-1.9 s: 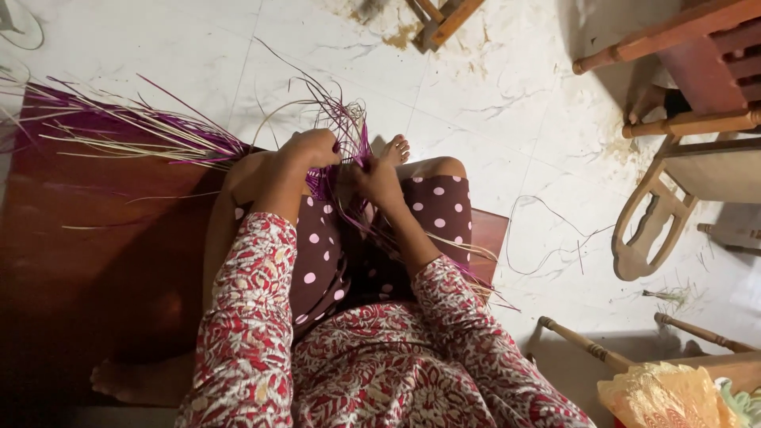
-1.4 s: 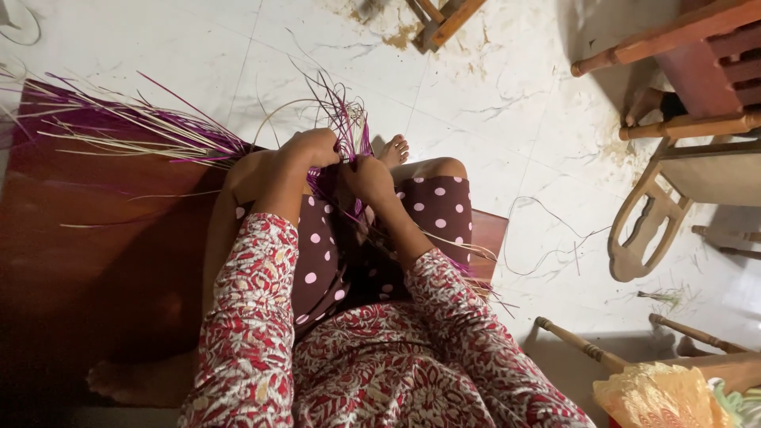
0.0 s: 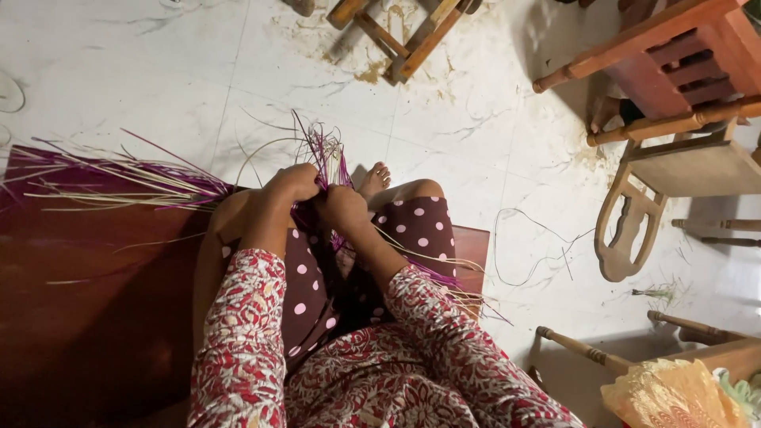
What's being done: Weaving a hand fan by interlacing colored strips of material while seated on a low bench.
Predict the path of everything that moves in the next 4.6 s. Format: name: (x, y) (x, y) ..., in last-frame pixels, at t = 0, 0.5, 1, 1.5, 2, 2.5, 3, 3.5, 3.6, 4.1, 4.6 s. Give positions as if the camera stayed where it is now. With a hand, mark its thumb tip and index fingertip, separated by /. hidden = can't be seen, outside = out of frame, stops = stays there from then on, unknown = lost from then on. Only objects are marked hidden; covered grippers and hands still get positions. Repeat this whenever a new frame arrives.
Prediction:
right hand: (313, 202)/(326, 205) (320, 201)/(330, 203) (320, 180)/(323, 184) (326, 194)/(331, 186) (316, 209)/(329, 214) (332, 220)/(343, 227) (331, 202)/(341, 205) (333, 208)/(339, 203) (334, 205)/(336, 203) (334, 207)/(340, 214) (332, 185)/(342, 185)

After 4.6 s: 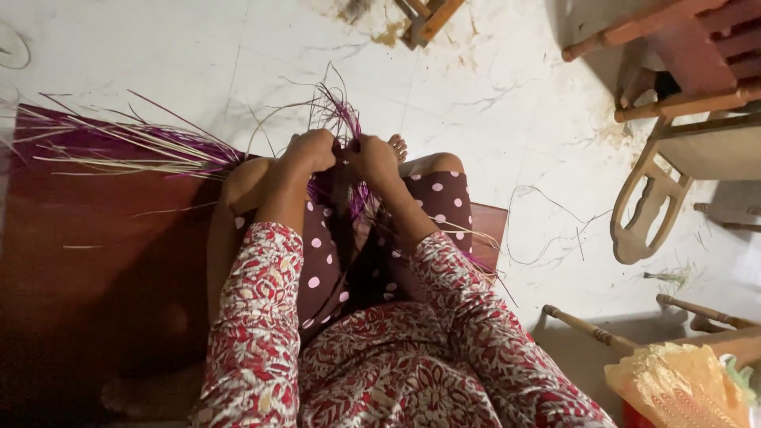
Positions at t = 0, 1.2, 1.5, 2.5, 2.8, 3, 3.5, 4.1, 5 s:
left hand: (327, 158)/(327, 164) (335, 162)/(331, 166) (330, 160)/(332, 163) (333, 158)/(333, 165) (331, 161)/(332, 169) (333, 161)/(332, 167) (334, 161)/(333, 164) (337, 165)/(336, 166) (345, 164)/(334, 167)
right hand: (344, 155)/(354, 155) (343, 169)/(355, 177) (346, 151)/(348, 156) (333, 180)/(346, 184) (336, 174)/(352, 178) (337, 175)/(350, 174) (344, 167)/(350, 170) (350, 158)/(359, 156) (349, 177)/(359, 172)

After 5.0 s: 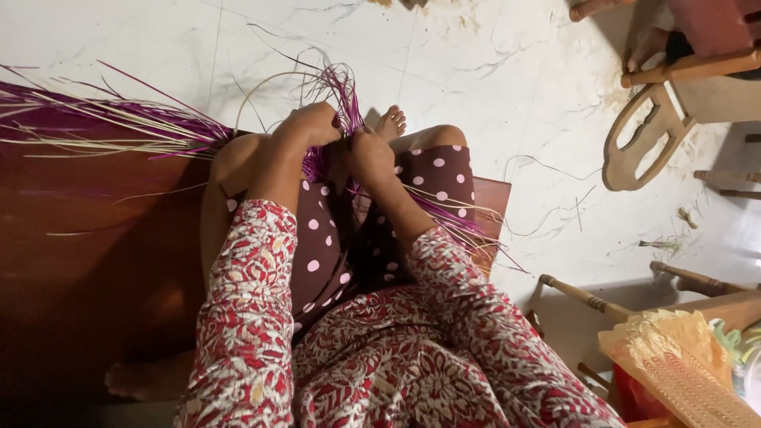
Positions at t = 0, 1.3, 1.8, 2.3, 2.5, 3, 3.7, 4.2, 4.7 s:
right hand: (345, 150)/(355, 145) (351, 126)/(356, 124) (348, 149)/(355, 148) (346, 125)/(357, 121) (349, 126)/(362, 124) (346, 123)/(356, 119) (335, 149)/(346, 146) (346, 148)/(354, 153) (347, 125)/(359, 124)

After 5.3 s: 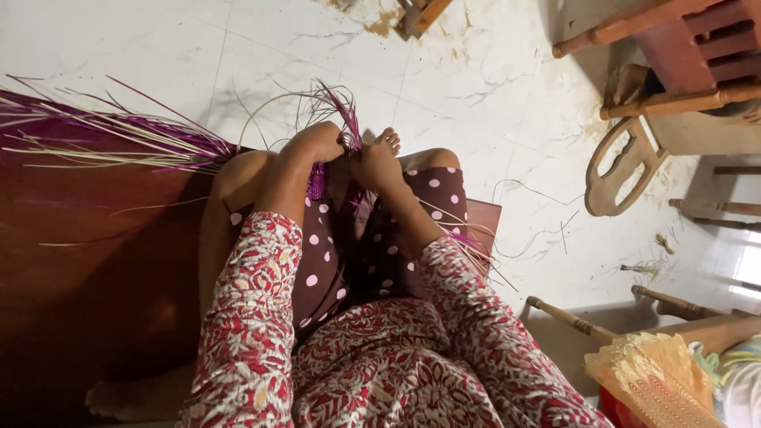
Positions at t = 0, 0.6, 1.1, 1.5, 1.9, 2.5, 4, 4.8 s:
right hand: (349, 161)/(360, 158) (349, 147)/(356, 143) (354, 163)/(360, 155) (359, 161)/(363, 155) (351, 164)/(361, 160) (356, 151)/(362, 145) (352, 162)/(354, 164) (357, 161)/(364, 160)

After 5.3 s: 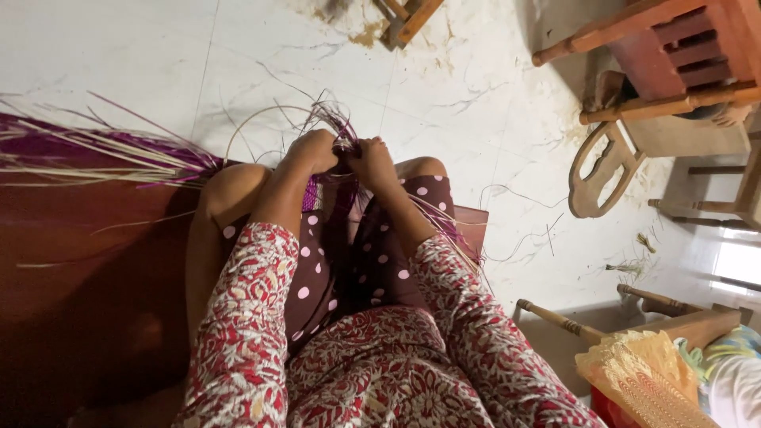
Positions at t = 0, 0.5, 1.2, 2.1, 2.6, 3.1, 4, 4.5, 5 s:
right hand: (348, 160)/(356, 155) (340, 173)/(352, 172) (349, 158)/(354, 170) (347, 169)/(357, 171) (347, 154)/(359, 155) (345, 166)/(364, 178) (356, 150)/(361, 156) (348, 172)/(373, 153) (351, 146)/(359, 148)

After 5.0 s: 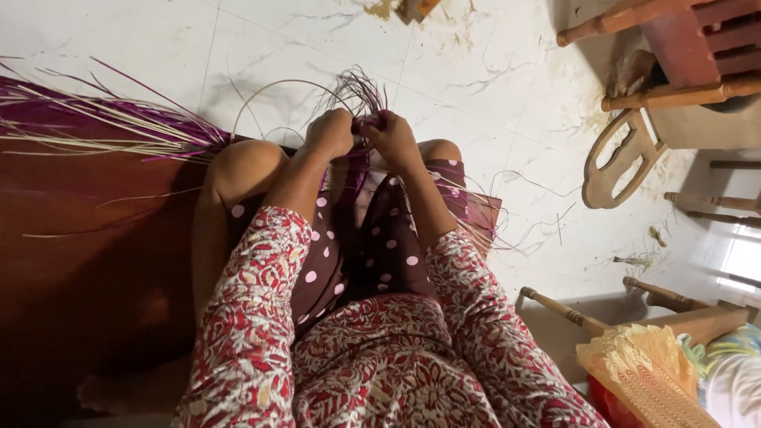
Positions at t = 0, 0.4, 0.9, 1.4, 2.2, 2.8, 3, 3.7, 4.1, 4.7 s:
partly woven purple and cream fan: (341, 169) (339, 171) (336, 175) (334, 171) (335, 162) (342, 168) (344, 169) (329, 168) (321, 167) (318, 169)
left hand: (352, 129)/(347, 131) (355, 132)/(355, 138) (358, 137)/(348, 138) (356, 106)/(350, 108) (335, 49)/(332, 46) outside outside (352, 139)/(351, 136) (286, 112)/(283, 107) (297, 131)/(288, 115)
right hand: (362, 127)/(370, 129) (363, 138)/(369, 138) (355, 146)/(361, 145) (358, 165)/(373, 151) (429, 195)/(422, 185) (422, 272)/(427, 272) (429, 288)/(423, 280) (351, 132)/(351, 127) (344, 140)/(346, 132) (362, 138)/(362, 133)

